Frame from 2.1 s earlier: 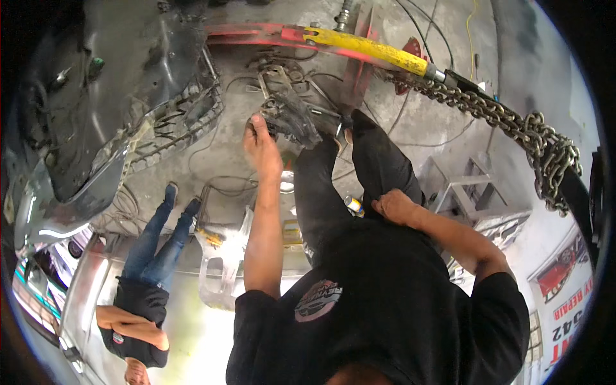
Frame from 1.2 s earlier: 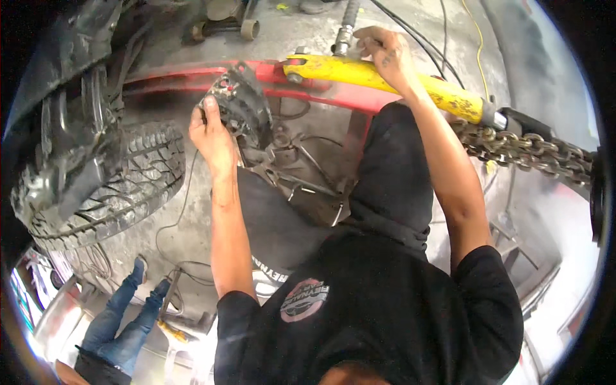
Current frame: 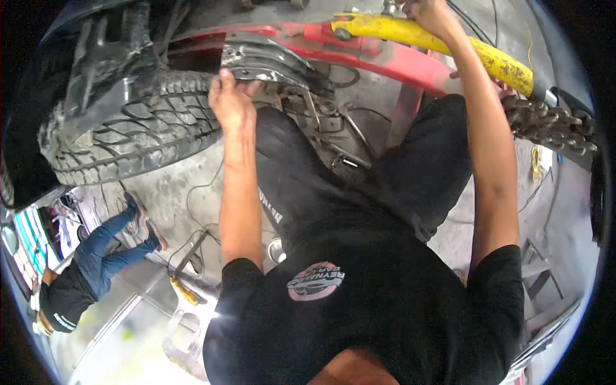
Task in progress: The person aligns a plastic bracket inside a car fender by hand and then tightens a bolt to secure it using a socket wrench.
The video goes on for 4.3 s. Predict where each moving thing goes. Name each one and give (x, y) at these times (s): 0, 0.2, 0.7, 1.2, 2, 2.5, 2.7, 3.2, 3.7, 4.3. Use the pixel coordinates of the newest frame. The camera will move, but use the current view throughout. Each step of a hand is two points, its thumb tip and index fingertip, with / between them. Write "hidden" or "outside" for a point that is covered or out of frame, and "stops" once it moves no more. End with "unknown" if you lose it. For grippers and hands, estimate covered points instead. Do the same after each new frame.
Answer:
curved black bracket with scuffed end: (273, 64) (284, 64) (324, 73) (407, 183) (491, 239) (323, 68) (279, 35) (280, 18) (305, 17) (296, 21)
left hand: (230, 66)/(237, 64) (235, 66)/(242, 61) (303, 65)/(306, 74) (325, 379)/(326, 351) outside/(370, 370) (283, 282)/(287, 270) (158, 174)/(152, 158) (148, 139)/(135, 128) (146, 137)/(139, 126) (151, 133)/(143, 119)
right hand: (414, 10)/(404, 6) (412, 13)/(400, 9) (341, 69)/(348, 38) (420, 188)/(417, 183) (538, 162)/(497, 173) (322, 21)/(320, 36) (273, 3)/(284, 6) outside/(321, 10) (295, 8)/(326, 9) (281, 7)/(309, 3)

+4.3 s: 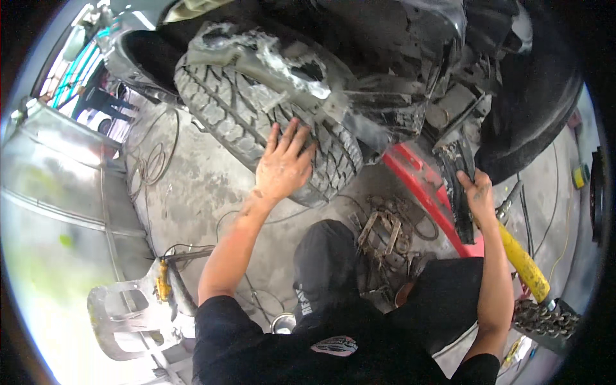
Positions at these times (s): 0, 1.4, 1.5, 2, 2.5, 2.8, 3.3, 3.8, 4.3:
curved black bracket with scuffed end: (457, 185) (429, 212) (421, 211) (401, 211) (408, 204) (410, 207) (398, 242) (415, 212) (417, 203)
right hand: (460, 170)/(471, 178) (432, 206)/(446, 203) (426, 210)/(440, 207) (403, 216)/(418, 210) (413, 210)/(428, 205) (420, 213)/(433, 208) (411, 249)/(422, 246) (425, 222)/(436, 219) (426, 212)/(440, 210)

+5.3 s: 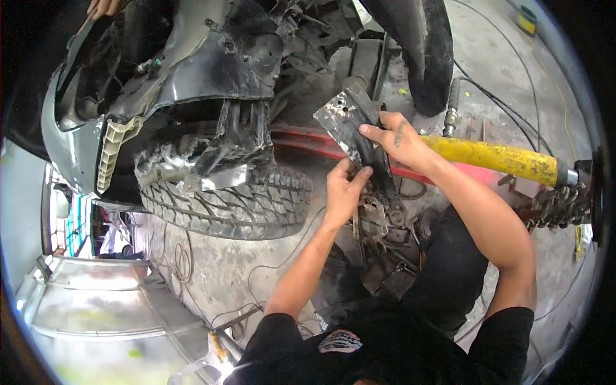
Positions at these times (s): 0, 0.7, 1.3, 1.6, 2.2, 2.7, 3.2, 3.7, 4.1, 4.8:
curved black bracket with scuffed end: (362, 140) (311, 65) (309, 50) (305, 50) (296, 47) (296, 42) (297, 44) (296, 48) (297, 48) (304, 55)
left hand: (367, 164)/(366, 161) (326, 94)/(321, 97) (320, 77)/(315, 80) (328, 75)/(322, 74) (310, 51)/(303, 71) (305, 43)/(301, 64) (306, 47)/(301, 50) (298, 50)/(295, 57) (293, 43)/(274, 44) (295, 43)/(273, 41)
right hand: (361, 126)/(373, 130) (367, 109)/(358, 106) (370, 85)/(358, 86) (330, 54)/(334, 58) (312, 53)/(317, 59) (311, 47)/(314, 54) (308, 47)/(313, 51) (307, 52)/(313, 61) (308, 51)/(316, 59) (330, 53)/(324, 56)

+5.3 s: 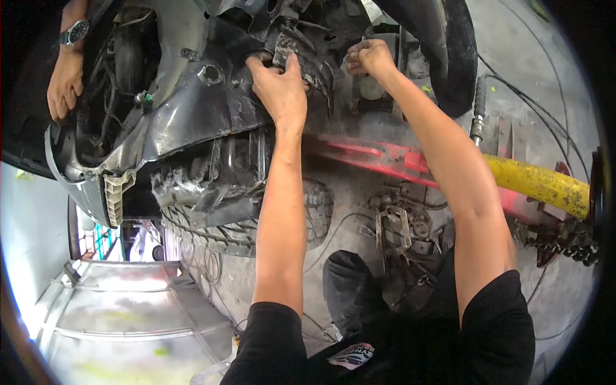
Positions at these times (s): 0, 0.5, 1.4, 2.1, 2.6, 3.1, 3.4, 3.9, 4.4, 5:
curved black bracket with scuffed end: (302, 54) (303, 49) (298, 54) (300, 56) (297, 57) (296, 53) (326, 39) (355, 65) (325, 61) (298, 56)
left hand: (293, 52)/(273, 56) (297, 54)/(273, 54) (295, 58)/(268, 54) (293, 55)/(288, 58) (285, 57)/(283, 61) (299, 59)/(293, 62) (328, 50)/(324, 50) (285, 52)/(290, 44) (283, 51)/(294, 47) (289, 56)/(290, 60)
right hand: (356, 51)/(348, 48) (319, 31)/(322, 20) (310, 45)/(312, 39) (309, 42)/(304, 36) (311, 40)/(302, 34) (308, 42)/(297, 39) (335, 18)/(325, 15) (352, 30)/(345, 29) (329, 32)/(326, 34) (310, 27)/(306, 28)

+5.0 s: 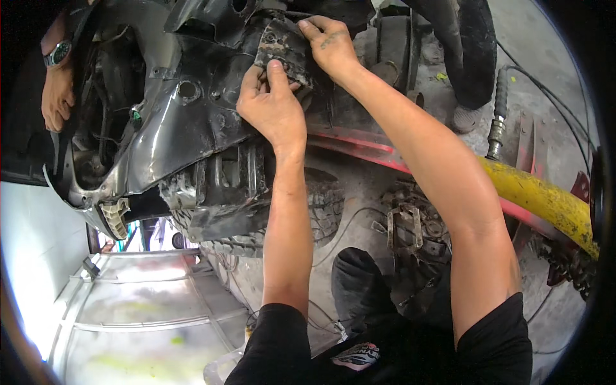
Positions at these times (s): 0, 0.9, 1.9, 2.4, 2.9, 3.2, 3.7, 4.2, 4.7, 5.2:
left hand: (276, 58)/(278, 62) (274, 56)/(275, 64) (275, 53)/(277, 67) (281, 53)/(270, 59) (276, 59)/(266, 65) (279, 58)/(266, 68) (287, 56)/(261, 64) (284, 54)/(255, 57) (288, 53)/(258, 54) (286, 67)/(276, 64)
right hand: (301, 20)/(300, 20) (302, 25)/(302, 26) (295, 32)/(295, 28) (296, 26)/(296, 21) (294, 28)/(293, 23) (292, 32)/(294, 27) (296, 30)/(297, 25) (295, 32)/(297, 29) (297, 33)/(297, 35) (302, 27)/(298, 29)

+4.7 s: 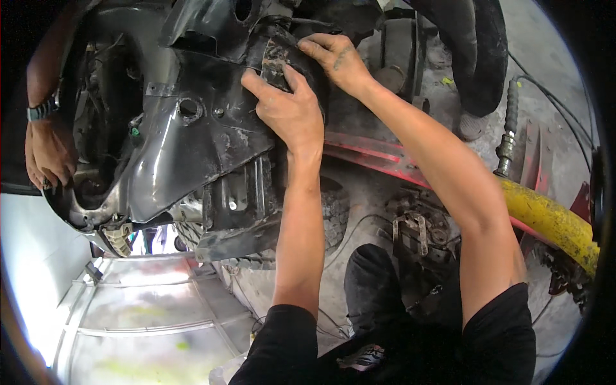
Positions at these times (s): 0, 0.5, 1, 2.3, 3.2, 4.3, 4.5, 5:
curved black bracket with scuffed end: (294, 64) (289, 63) (291, 63) (361, 77) (369, 223) (394, 238) (387, 238) (387, 238)
left hand: (289, 65)/(257, 67) (287, 81)/(276, 77) (290, 73)/(288, 89) (303, 76)/(290, 54) (362, 214)/(366, 210) (383, 225)/(386, 223) (331, 243)/(329, 236) (231, 246)/(225, 237)
right hand: (297, 42)/(297, 44) (302, 35)/(298, 36) (305, 42)/(296, 40) (351, 31)/(347, 32) (376, 188)/(381, 184) (445, 237)/(447, 223) (454, 239)/(455, 233) (449, 252)/(451, 232)

